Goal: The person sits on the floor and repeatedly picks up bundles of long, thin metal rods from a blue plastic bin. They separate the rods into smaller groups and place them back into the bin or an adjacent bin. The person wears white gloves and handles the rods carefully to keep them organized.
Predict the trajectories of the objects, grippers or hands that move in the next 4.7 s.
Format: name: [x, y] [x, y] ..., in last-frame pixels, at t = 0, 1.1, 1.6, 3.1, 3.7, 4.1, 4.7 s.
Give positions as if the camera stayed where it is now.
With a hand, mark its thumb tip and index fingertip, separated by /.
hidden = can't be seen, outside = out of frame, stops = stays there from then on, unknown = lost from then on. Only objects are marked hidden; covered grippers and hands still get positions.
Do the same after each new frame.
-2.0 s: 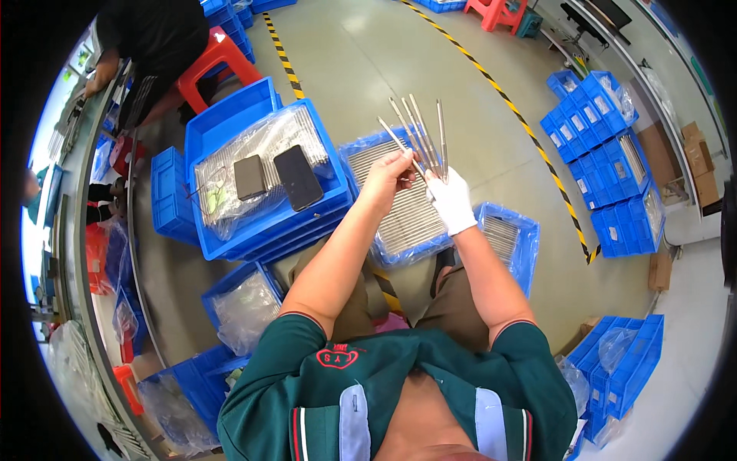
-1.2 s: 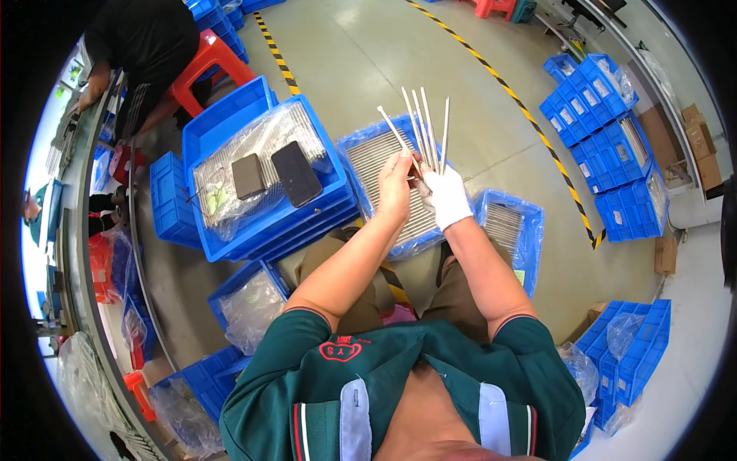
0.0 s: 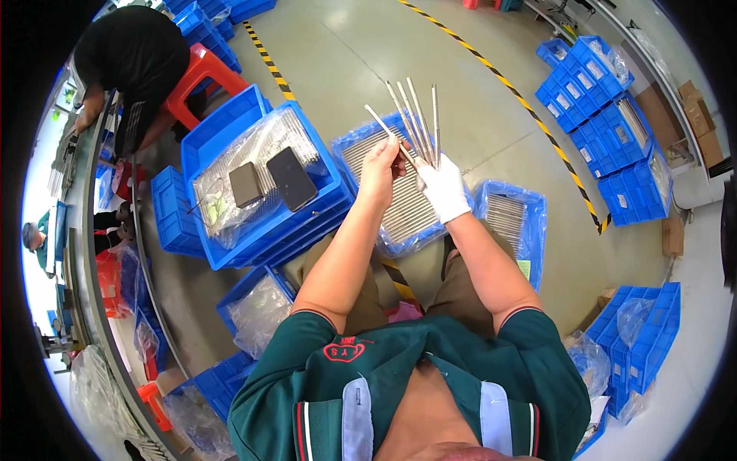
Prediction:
thin metal rod: [393, 137] [395, 137] [437, 180] [356, 150] [385, 158] [391, 163] [410, 178]
thin metal rod: [408, 123] [418, 116] [471, 102] [382, 150] [397, 139] [398, 137] [427, 161]
thin metal rod: [416, 123] [427, 115] [477, 100] [399, 145] [411, 133] [414, 132] [445, 104]
thin metal rod: [423, 121] [437, 112] [483, 103] [406, 139] [420, 128] [422, 127] [451, 104]
thin metal rod: [436, 127] [446, 121] [487, 112] [428, 139] [440, 131] [442, 131] [465, 114]
left hand: [394, 138]/[406, 146] [405, 145]/[412, 153] [438, 177]/[443, 190] [341, 122]/[359, 123] [387, 133]/[402, 134] [402, 142]/[414, 145] [429, 168]/[431, 181]
right hand: [417, 160]/[416, 160] [430, 152]/[432, 153] [452, 130]/[455, 138] [422, 175]/[421, 176] [425, 165]/[425, 165] [425, 163]/[425, 163] [438, 135]/[438, 139]

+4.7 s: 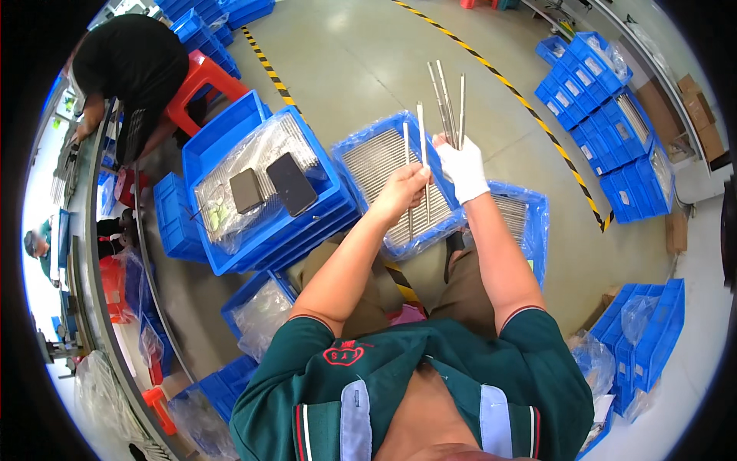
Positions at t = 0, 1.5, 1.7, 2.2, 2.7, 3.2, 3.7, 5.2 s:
thin metal rod: [409, 181] [360, 157] [363, 159] [385, 169] [397, 177] [422, 196] [410, 193] [363, 159]
thin metal rod: [425, 164] [365, 154] [367, 155] [390, 166] [402, 177] [428, 194] [415, 193] [367, 157]
thin metal rod: [442, 106] [398, 154] [394, 157] [401, 148] [400, 137] [439, 185] [461, 165] [369, 153]
thin metal rod: [448, 105] [409, 143] [403, 145] [410, 131] [423, 124] [456, 107] [487, 112] [396, 156]
thin metal rod: [462, 115] [437, 143] [430, 147] [436, 137] [439, 136] [464, 119] [491, 121] [427, 155]
left hand: [428, 171]/[430, 184] [350, 128]/[367, 133] [350, 128]/[369, 132] [388, 140]/[400, 143] [414, 153]/[423, 162] [440, 176]/[442, 191] [418, 168]/[423, 185] [356, 130]/[371, 132]
right hand: [436, 137]/[436, 141] [426, 170]/[424, 172] [423, 175]/[421, 176] [421, 166]/[424, 164] [421, 160]/[427, 160] [443, 134]/[444, 143] [473, 126]/[470, 134] [423, 174]/[419, 173]

